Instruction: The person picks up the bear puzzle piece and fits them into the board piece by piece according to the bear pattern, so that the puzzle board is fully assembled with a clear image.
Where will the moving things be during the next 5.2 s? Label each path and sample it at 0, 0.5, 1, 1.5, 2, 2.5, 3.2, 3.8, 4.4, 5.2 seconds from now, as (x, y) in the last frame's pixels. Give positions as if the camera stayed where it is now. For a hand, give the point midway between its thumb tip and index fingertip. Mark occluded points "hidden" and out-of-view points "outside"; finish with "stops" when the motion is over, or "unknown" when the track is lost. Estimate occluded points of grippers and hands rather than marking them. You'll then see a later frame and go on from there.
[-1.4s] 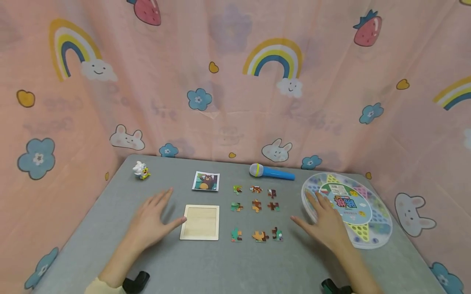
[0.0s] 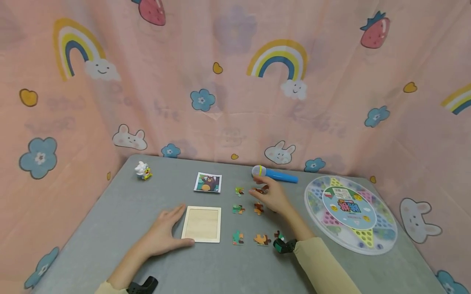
light green corner puzzle piece: (239, 191) (239, 191) (239, 191) (239, 191) (240, 191) (240, 186) (242, 186) (219, 193) (194, 208) (193, 215)
right hand: (258, 183) (248, 187) (248, 190) (248, 191) (249, 190) (250, 185) (250, 187) (228, 194) (205, 207) (203, 213)

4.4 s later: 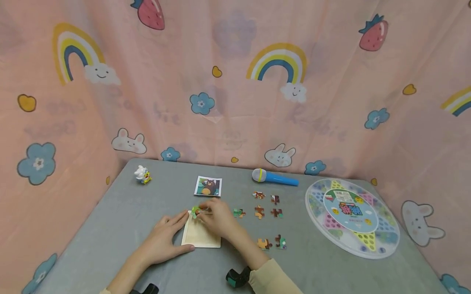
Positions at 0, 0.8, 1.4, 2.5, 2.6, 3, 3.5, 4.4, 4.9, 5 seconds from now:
right hand: (205, 211) (203, 217) (203, 217) (216, 207) (224, 204) (252, 194) (268, 191) stops

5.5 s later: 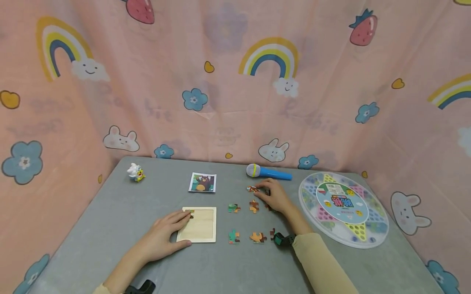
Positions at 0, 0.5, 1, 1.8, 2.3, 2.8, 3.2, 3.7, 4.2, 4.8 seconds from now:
brown bear face puzzle piece: (253, 189) (254, 187) (252, 184) (224, 196) (205, 205) (200, 213) stops
right hand: (261, 189) (263, 188) (260, 185) (233, 198) (213, 206) (210, 212) stops

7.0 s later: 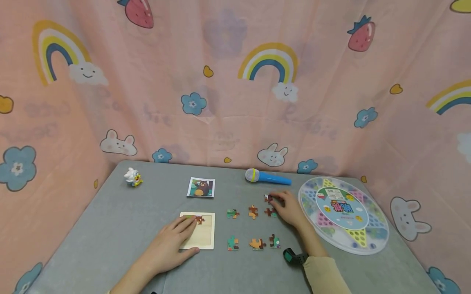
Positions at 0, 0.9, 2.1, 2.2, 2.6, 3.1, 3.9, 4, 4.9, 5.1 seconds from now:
dark purple corner puzzle piece: (269, 198) (269, 198) (269, 188) (269, 189) (253, 195) (220, 210) (209, 220) stops
right hand: (277, 197) (277, 198) (278, 188) (277, 188) (262, 195) (229, 209) (217, 219) stops

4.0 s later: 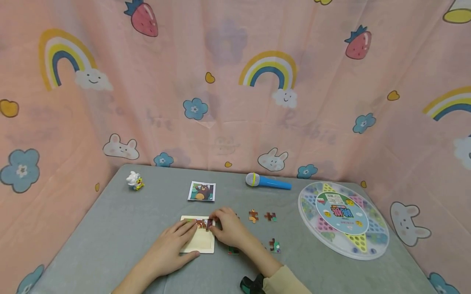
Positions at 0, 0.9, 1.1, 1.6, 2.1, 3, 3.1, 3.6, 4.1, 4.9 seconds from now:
green and teal edge puzzle piece: (233, 218) (233, 218) (233, 218) (233, 218) (233, 218) (232, 217) (232, 217) (232, 215) (234, 207) (231, 201)
left hand: (207, 237) (207, 236) (207, 236) (203, 233) (196, 232) stops
right hand: (217, 223) (216, 223) (216, 220) (232, 205) (244, 207) (241, 217) (240, 217) (240, 215) (242, 207) (239, 203)

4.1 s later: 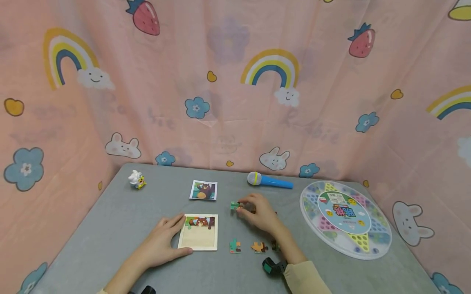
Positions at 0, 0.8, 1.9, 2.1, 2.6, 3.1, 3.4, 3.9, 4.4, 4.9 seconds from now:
green and teal edge puzzle piece: (235, 207) (233, 200) (192, 225) (191, 229) stops
left hand: (198, 231) (198, 231) (197, 232) (196, 232) (197, 240) (196, 242) (196, 241) (197, 239) stops
right hand: (244, 206) (241, 202) (201, 225) (199, 229) (198, 232) (198, 231) (198, 231) (199, 232) (200, 232) (203, 230)

